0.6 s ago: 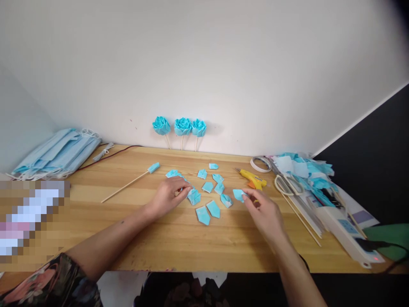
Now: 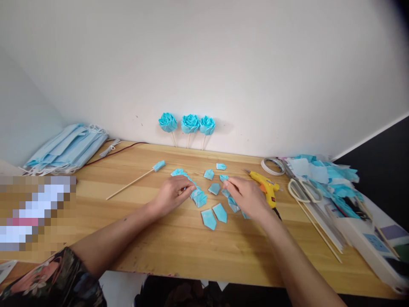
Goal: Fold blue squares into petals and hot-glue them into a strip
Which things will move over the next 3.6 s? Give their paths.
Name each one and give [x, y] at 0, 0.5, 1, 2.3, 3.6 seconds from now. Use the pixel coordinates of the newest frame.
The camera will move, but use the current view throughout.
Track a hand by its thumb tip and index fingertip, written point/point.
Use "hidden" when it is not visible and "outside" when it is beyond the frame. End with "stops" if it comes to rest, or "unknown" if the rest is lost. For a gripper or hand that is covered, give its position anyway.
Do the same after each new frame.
left hand: [195, 187]/[193, 194] [194, 185]/[193, 191] [205, 203]/[206, 202] [203, 209]/[196, 211] [206, 254]/[189, 256]
right hand: [227, 182]/[227, 193] [217, 185]/[217, 196] [202, 196]/[215, 209] [202, 208]/[207, 222] [223, 181]/[215, 178]

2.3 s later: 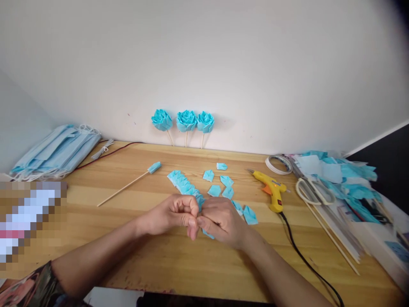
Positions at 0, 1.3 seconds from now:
left hand: [199, 222]/[192, 221] [200, 282]/[182, 278]
right hand: [198, 219]/[205, 232] [223, 184]/[214, 181]

